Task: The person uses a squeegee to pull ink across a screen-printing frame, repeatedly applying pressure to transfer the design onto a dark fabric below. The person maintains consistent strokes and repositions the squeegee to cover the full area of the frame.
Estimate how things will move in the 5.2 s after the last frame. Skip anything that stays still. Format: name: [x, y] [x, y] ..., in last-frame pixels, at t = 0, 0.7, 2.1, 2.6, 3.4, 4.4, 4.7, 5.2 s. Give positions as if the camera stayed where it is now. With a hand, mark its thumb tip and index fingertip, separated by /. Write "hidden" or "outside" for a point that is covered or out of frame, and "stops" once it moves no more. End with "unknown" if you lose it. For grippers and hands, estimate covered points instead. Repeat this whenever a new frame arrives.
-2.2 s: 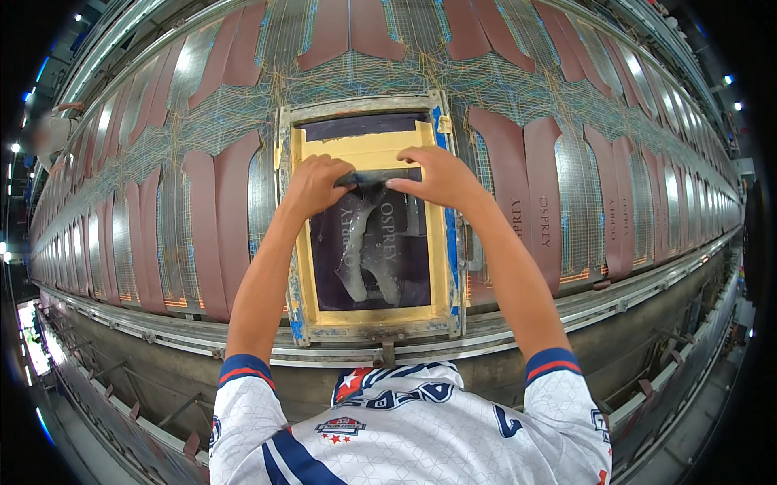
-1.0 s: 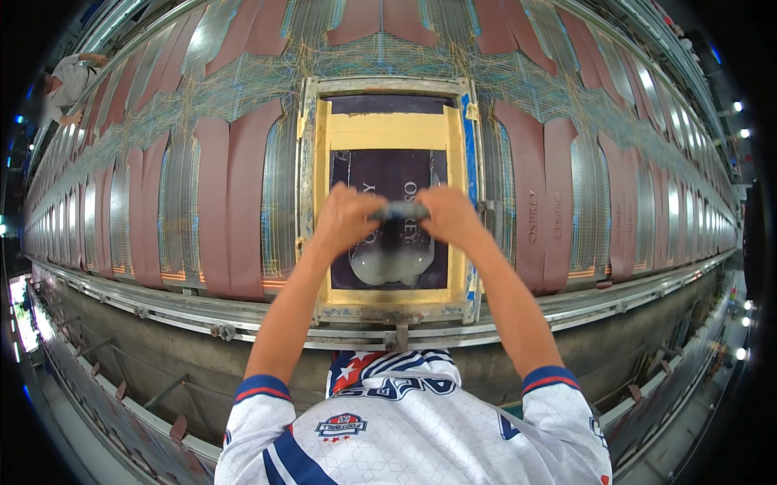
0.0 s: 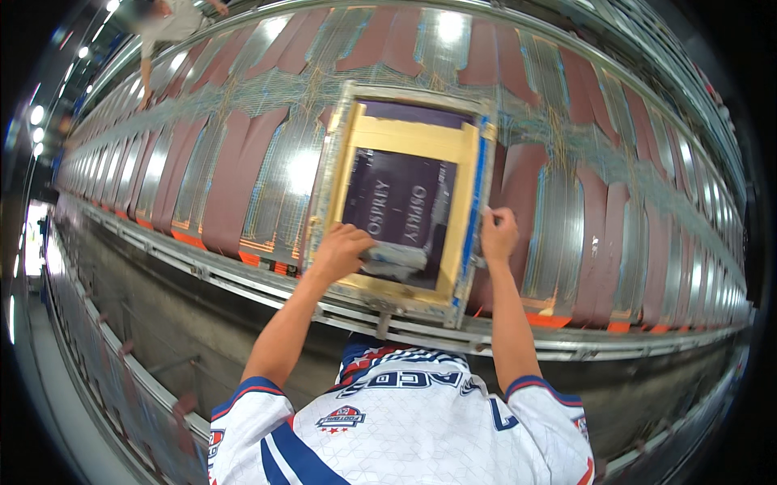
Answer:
grey ink-covered squeegee: [392, 256] [353, 231] [371, 158] [352, 249] [238, 223] [256, 142] [240, 210] [259, 146]
screen-printing frame with yellow tape: [403, 202] [363, 199] [358, 196] [354, 194] [262, 178] [255, 179] stops
left hand: [362, 260]/[373, 245] [323, 236]/[335, 228] [354, 163]/[355, 152] [324, 254]/[331, 241] [221, 227]/[224, 217] [247, 148]/[246, 140] [226, 214]/[230, 206] [248, 153]/[245, 147]
right hand: [489, 209]/[494, 214] [446, 199]/[455, 207] [384, 168]/[389, 162] [417, 196]/[437, 191] [315, 174]/[321, 181] [264, 150]/[269, 140] [251, 221]/[249, 206] [269, 156]/[272, 148]

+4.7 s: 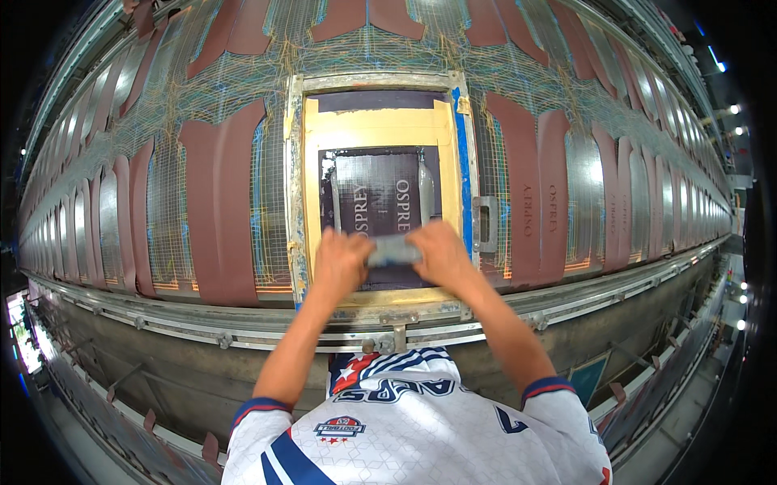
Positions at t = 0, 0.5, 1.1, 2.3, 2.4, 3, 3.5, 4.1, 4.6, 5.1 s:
grey ink-covered squeegee: [391, 251] [384, 151] [397, 264] [386, 269] [366, 275] [380, 278] [368, 149] [374, 249] [370, 205] [385, 265]
screen-printing frame with yellow tape: [381, 196] [381, 196] [381, 196] [374, 180] [352, 185] [370, 181] [361, 185] [361, 185] [361, 185] [371, 181]
left hand: [360, 262]/[371, 249] [368, 163]/[360, 154] [368, 280]/[375, 263] [365, 283]/[367, 263] [343, 290]/[346, 271] [359, 292]/[360, 286] [347, 162]/[340, 152] [349, 259]/[349, 245] [348, 218]/[350, 200] [351, 280]/[360, 260]
right hand: [414, 260]/[410, 242] [404, 164]/[407, 152] [454, 208]/[465, 193] [484, 179]/[486, 186] [469, 180]/[472, 186] [481, 175]/[483, 181] [388, 157]/[396, 142] [402, 257]/[399, 241] [400, 216]/[396, 197] [481, 174]/[488, 179]

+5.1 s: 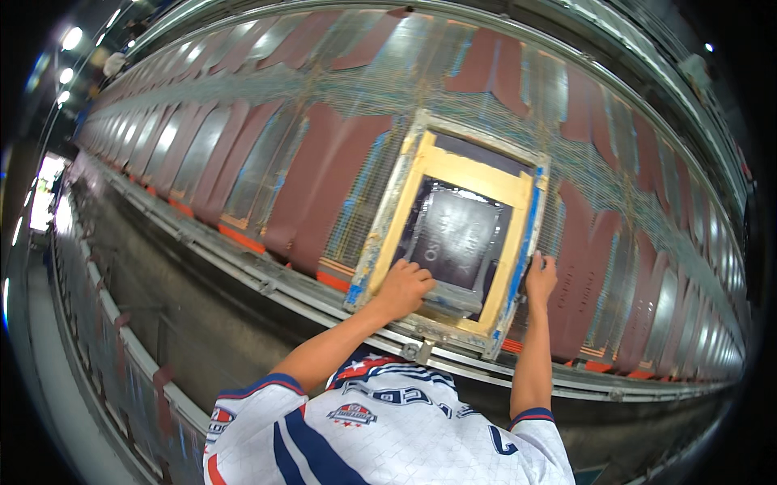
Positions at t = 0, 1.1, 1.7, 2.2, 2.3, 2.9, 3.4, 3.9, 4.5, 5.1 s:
grey ink-covered squeegee: [449, 296] [293, 273] [331, 160] [308, 235] [327, 193] [304, 244] [305, 247] [217, 211] [230, 191] [244, 175]
screen-printing frame with yellow tape: [455, 233] [334, 196] [325, 191] [325, 191] [325, 191] [325, 191] [341, 195] [247, 165] stops
left hand: [419, 299]/[432, 285] [270, 280]/[282, 265] [316, 165]/[320, 156] [290, 237]/[299, 223] [308, 196]/[315, 185] [287, 249]/[295, 238] [281, 252]/[289, 239] [204, 221]/[207, 209] [214, 196]/[221, 188] [231, 178]/[236, 169]
right hand: [537, 254]/[540, 260] [411, 207]/[415, 216] [338, 165]/[351, 157] [321, 247]/[327, 235] [338, 207]/[346, 196] [317, 248]/[328, 234] [410, 197]/[417, 207] [295, 167]/[301, 173] [295, 173]/[305, 174] [254, 185]/[255, 174]

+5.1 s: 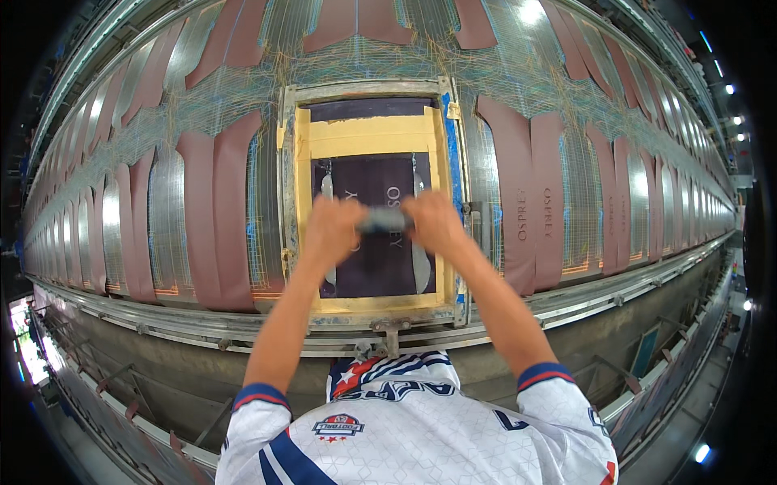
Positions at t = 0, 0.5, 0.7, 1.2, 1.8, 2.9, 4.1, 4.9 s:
grey ink-covered squeegee: [384, 219] [377, 157] [383, 188] [397, 273] [271, 277] [209, 186] [229, 282] [153, 284]
screen-printing frame with yellow tape: [373, 206] [373, 206] [373, 206] [377, 201] [270, 198] [210, 221] [203, 224] [153, 224]
left hand: [356, 231]/[364, 215] [358, 171]/[355, 160] [361, 203]/[362, 194] [369, 286]/[371, 271] [256, 289]/[255, 275] [200, 196]/[198, 187] [218, 292]/[215, 285] [147, 292]/[144, 281]
right hand: [407, 229]/[406, 212] [395, 169]/[403, 158] [400, 200]/[407, 188] [485, 186]/[492, 187] [369, 182]/[377, 190] [213, 195]/[225, 179] [247, 275]/[247, 256] [189, 211]/[199, 214]

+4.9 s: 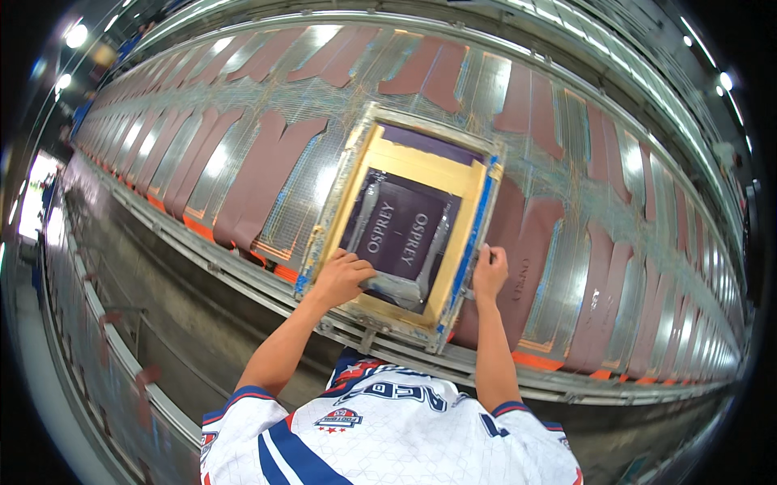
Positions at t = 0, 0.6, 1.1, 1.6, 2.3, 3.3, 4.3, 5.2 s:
grey ink-covered squeegee: [388, 286] [366, 251] [380, 228] [361, 277] [369, 278] [366, 284] [392, 209] [396, 185]
screen-printing frame with yellow tape: [404, 224] [385, 230] [381, 224] stops
left hand: [361, 289]/[375, 276] [343, 255]/[357, 248] [359, 231]/[368, 225] [275, 237]/[275, 232] [271, 251]/[271, 248] [347, 289]/[353, 273] [370, 212]/[375, 204] [376, 191]/[378, 182]
right hand: [488, 246]/[490, 253] [466, 245]/[468, 254] [447, 274]/[459, 265] [376, 293]/[375, 275] [385, 297]/[387, 277] [377, 296]/[380, 279] [404, 224]/[409, 219] [469, 241]/[472, 249]

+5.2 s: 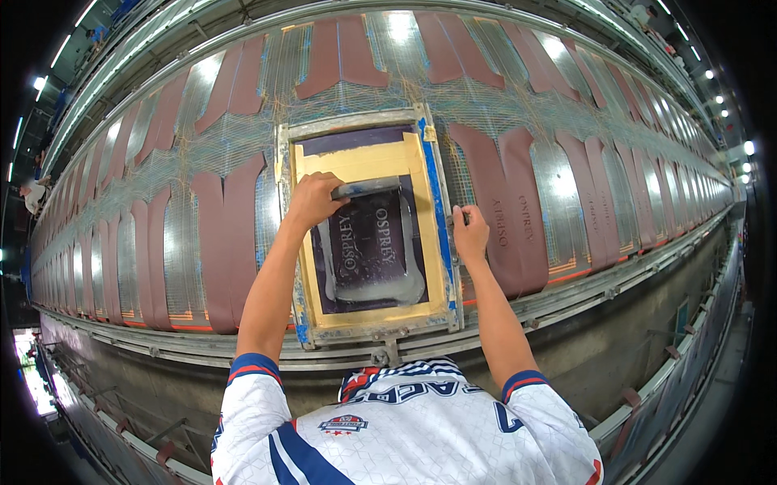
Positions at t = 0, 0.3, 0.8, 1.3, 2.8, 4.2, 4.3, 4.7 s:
grey ink-covered squeegee: [362, 188] [379, 295] [354, 295] [371, 282] [305, 213] [348, 194] [354, 227] [365, 284]
screen-printing frame with yellow tape: [367, 228] [367, 230] [339, 230] [356, 234] [350, 231] stops
left hand: [345, 204]/[343, 194] [353, 307]/[364, 292] [342, 312]/[340, 296] [349, 276]/[372, 271] [313, 230]/[299, 232] [335, 209]/[328, 204] [336, 239]/[333, 232] [339, 300]/[343, 283]
right hand: [457, 207]/[462, 212] [459, 204]/[464, 209] [423, 209]/[426, 209] [428, 211]/[432, 213] [427, 213]/[434, 213] [369, 204]/[370, 195] [376, 234]/[375, 223] [423, 218]/[435, 208]

